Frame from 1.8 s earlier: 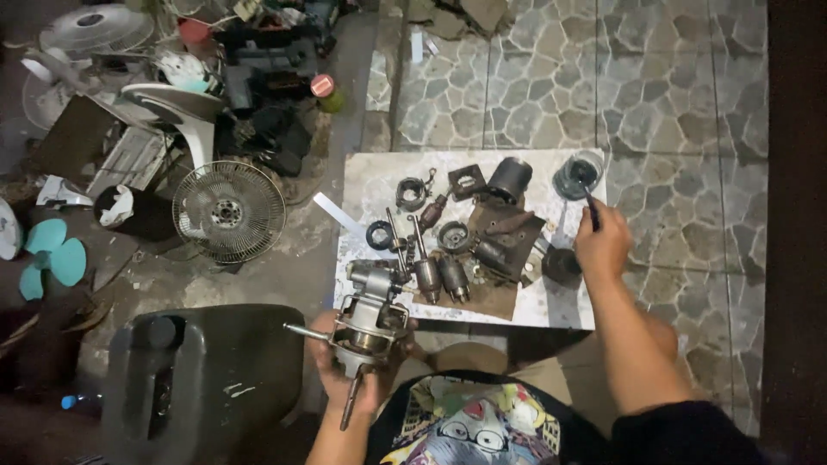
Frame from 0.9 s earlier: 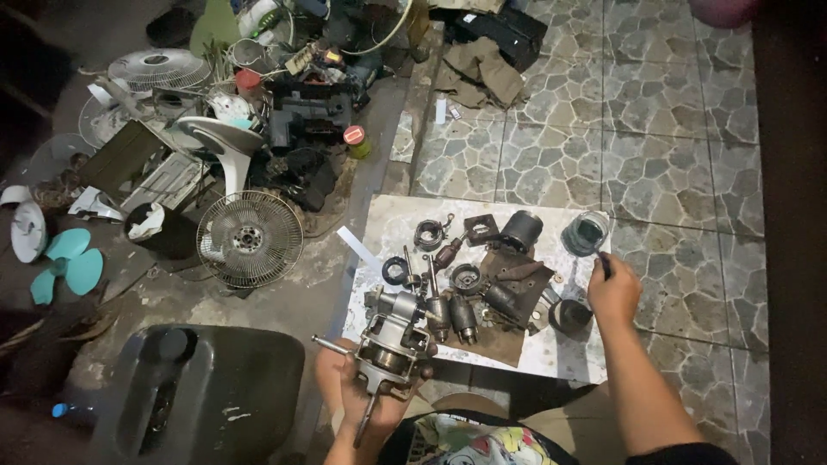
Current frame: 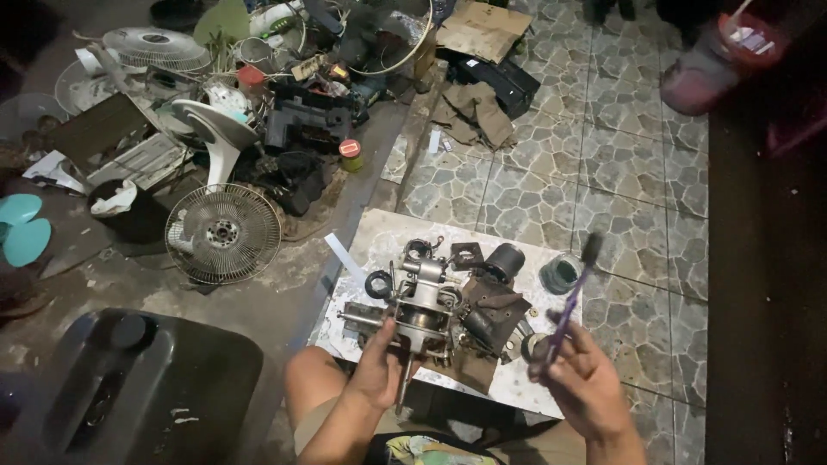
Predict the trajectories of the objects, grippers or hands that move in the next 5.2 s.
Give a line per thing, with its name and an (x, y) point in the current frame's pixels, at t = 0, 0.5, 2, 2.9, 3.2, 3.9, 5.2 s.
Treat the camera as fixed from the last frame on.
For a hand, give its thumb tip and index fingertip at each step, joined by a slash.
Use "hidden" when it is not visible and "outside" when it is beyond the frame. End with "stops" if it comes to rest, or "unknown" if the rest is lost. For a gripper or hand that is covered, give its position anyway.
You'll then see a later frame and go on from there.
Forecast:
silver metal motor assembly with shafts: (423, 311) (433, 328) (454, 310) (464, 319) (461, 319) (460, 321) (454, 325)
purple toothbrush: (571, 300) (504, 340) (530, 349) (514, 334) (520, 333) (508, 339) (511, 342)
left hand: (392, 324)/(418, 311) (407, 340)/(410, 300) (427, 324)/(440, 294) (444, 343)/(441, 293) (438, 343)/(440, 296) (430, 341)/(443, 306) (431, 354)/(432, 298)
right hand: (551, 368)/(550, 314) (522, 367)/(505, 348) (550, 365)/(550, 354) (541, 352)/(546, 344) (546, 348)/(554, 335) (536, 354)/(541, 347) (544, 356)/(549, 347)

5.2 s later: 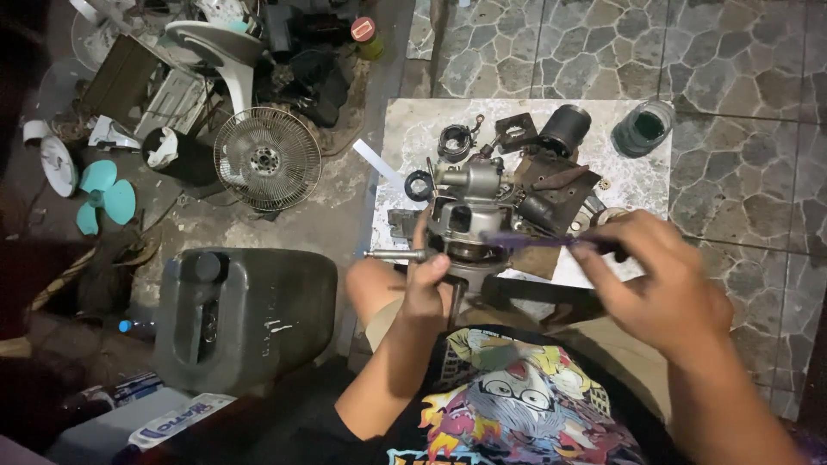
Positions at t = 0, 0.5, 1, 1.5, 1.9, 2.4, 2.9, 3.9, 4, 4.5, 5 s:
silver metal motor assembly with shafts: (470, 229) (470, 230) (475, 234) (471, 232) (474, 233) (441, 221) (432, 245) (430, 236) (429, 235) (433, 226) (418, 237)
purple toothbrush: (539, 240) (556, 235) (533, 247) (547, 215) (522, 233) (683, 158) (661, 116) (657, 108) (658, 107) (656, 117) (656, 117)
left hand: (446, 266)/(443, 201) (431, 258)/(453, 209) (424, 248)/(483, 230) (440, 263)/(447, 204) (444, 265)/(444, 202) (410, 257)/(408, 212) (389, 265)/(394, 245) (396, 263)/(415, 230) (398, 263)/(414, 231) (402, 246)/(416, 229) (383, 268)/(400, 229)
right hand: (581, 252)/(587, 240) (595, 245)/(603, 233) (570, 258)/(577, 243) (582, 229)/(590, 218) (560, 252)/(564, 239) (703, 182)/(697, 179) (667, 144)/(668, 130) (652, 138)/(674, 120) (657, 132)/(682, 111) (541, 233)/(536, 217) (522, 232)/(525, 227)

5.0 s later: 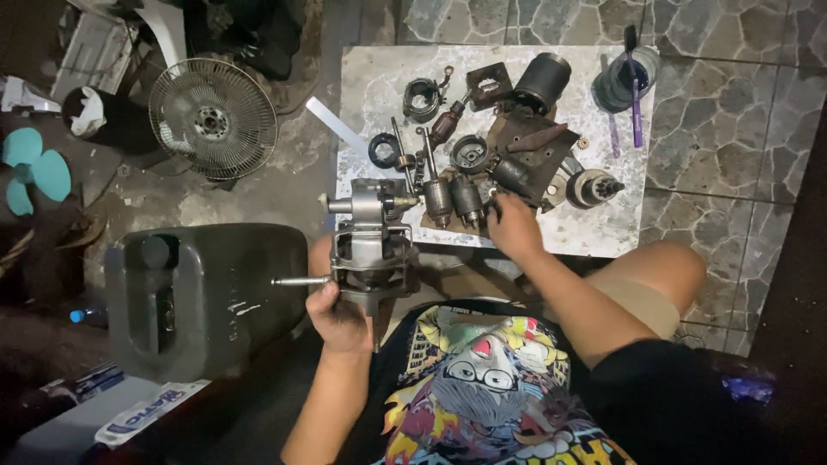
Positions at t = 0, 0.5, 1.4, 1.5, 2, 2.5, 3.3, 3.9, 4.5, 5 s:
silver metal motor assembly with shafts: (370, 249) (369, 248) (372, 248) (371, 247) (365, 244) (345, 247) (344, 241) stops
left hand: (331, 288)/(348, 242) (330, 286)/(338, 253) (334, 282)/(339, 251) (339, 283)/(345, 254) (323, 274)/(343, 239) (311, 282)/(330, 226) (305, 276)/(331, 225) (309, 279)/(336, 215) (310, 279)/(333, 227) (305, 276)/(323, 240)
right hand: (492, 212)/(496, 205) (516, 224)/(525, 214) (542, 211)/(553, 204) (543, 211)/(554, 205) (509, 224)/(513, 216) (496, 236)/(503, 231) (495, 249)/(495, 237) (490, 251)/(493, 246) (528, 149)/(548, 119) (537, 149)/(552, 125)

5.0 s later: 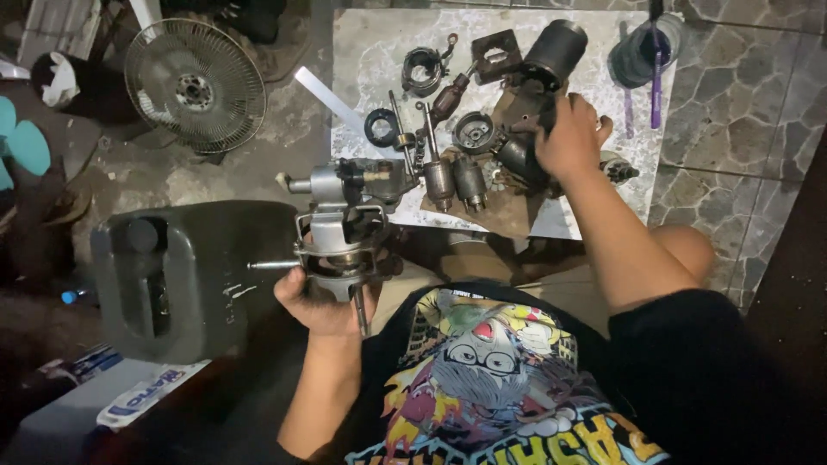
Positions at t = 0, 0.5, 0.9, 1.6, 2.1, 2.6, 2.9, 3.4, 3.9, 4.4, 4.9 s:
silver metal motor assembly with shafts: (336, 234) (321, 237) (326, 242) (321, 240) (323, 235) (325, 244) (323, 240) (328, 241) (329, 239) (324, 238) (311, 239)
folded reddish-brown sandpaper strip: (525, 124) (525, 124) (525, 124) (525, 124) (525, 124) (525, 124) (525, 124) (525, 124) (538, 119) (560, 149) (564, 204)
left hand: (300, 274)/(319, 236) (291, 276)/(314, 204) (296, 278)/(321, 205) (290, 279)/(314, 210) (287, 279)/(314, 202) (290, 288)/(319, 209) (282, 280)/(333, 208) (289, 279)/(340, 206) (297, 283)/(321, 217) (289, 276)/(325, 201) (261, 278)/(312, 205)
right hand: (543, 132)/(560, 106) (483, 204)/(497, 204) (482, 203)/(486, 201) (546, 200)/(556, 191) (557, 200)/(563, 195) (505, 229)/(513, 211) (511, 228)/(510, 222) (542, 173)/(548, 164) (551, 138)/(549, 120) (562, 145)/(575, 131) (562, 192)/(570, 177)

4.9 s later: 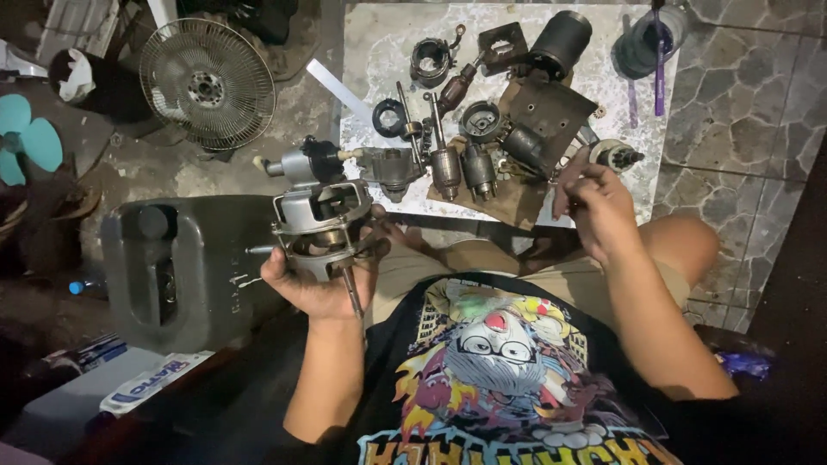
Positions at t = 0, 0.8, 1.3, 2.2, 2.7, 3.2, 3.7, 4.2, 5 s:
silver metal motor assembly with shafts: (319, 216) (385, 210) (410, 203) (443, 204) (447, 222) (445, 233) (440, 228) (423, 193) (442, 204)
folded reddish-brown sandpaper strip: (569, 180) (544, 217) (522, 233) (532, 226) (513, 243) (453, 264) (455, 262) (513, 231) (439, 256)
left hand: (270, 250)/(321, 184) (333, 232)/(380, 185) (367, 237)/(415, 194) (420, 253)/(408, 182) (432, 279)/(412, 188) (458, 292)/(422, 194) (439, 283)/(413, 193) (373, 212)/(419, 175) (449, 249)/(415, 175)
right hand: (566, 182)/(573, 168) (557, 212)/(570, 194) (554, 232)/(567, 204) (547, 236)/(560, 197) (539, 248)/(550, 220) (504, 257)/(491, 239) (493, 249)/(483, 232) (532, 229)/(542, 202) (480, 243)/(474, 222)

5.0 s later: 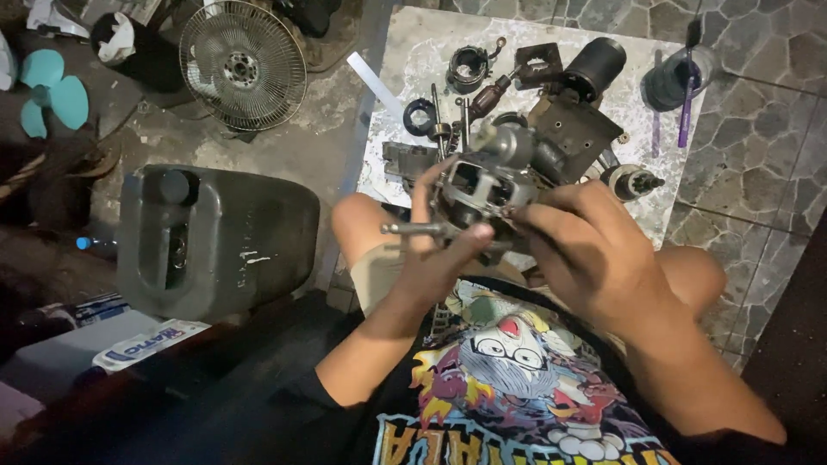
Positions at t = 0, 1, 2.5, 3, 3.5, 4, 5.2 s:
folded reddish-brown sandpaper strip: (517, 217) (537, 205) (519, 203) (507, 195) (515, 205) (518, 215) (529, 193)
left hand: (489, 234)/(459, 161) (480, 232)/(463, 171) (476, 231)/(458, 172) (478, 231)/(460, 174) (482, 234)/(461, 174) (487, 238)/(457, 170) (454, 230)/(457, 172)
right hand: (520, 231)/(523, 207) (543, 196)/(545, 184) (535, 214)/(546, 196) (520, 207)/(518, 186) (536, 231)/(521, 210) (525, 229)/(528, 207) (535, 214)/(541, 191)

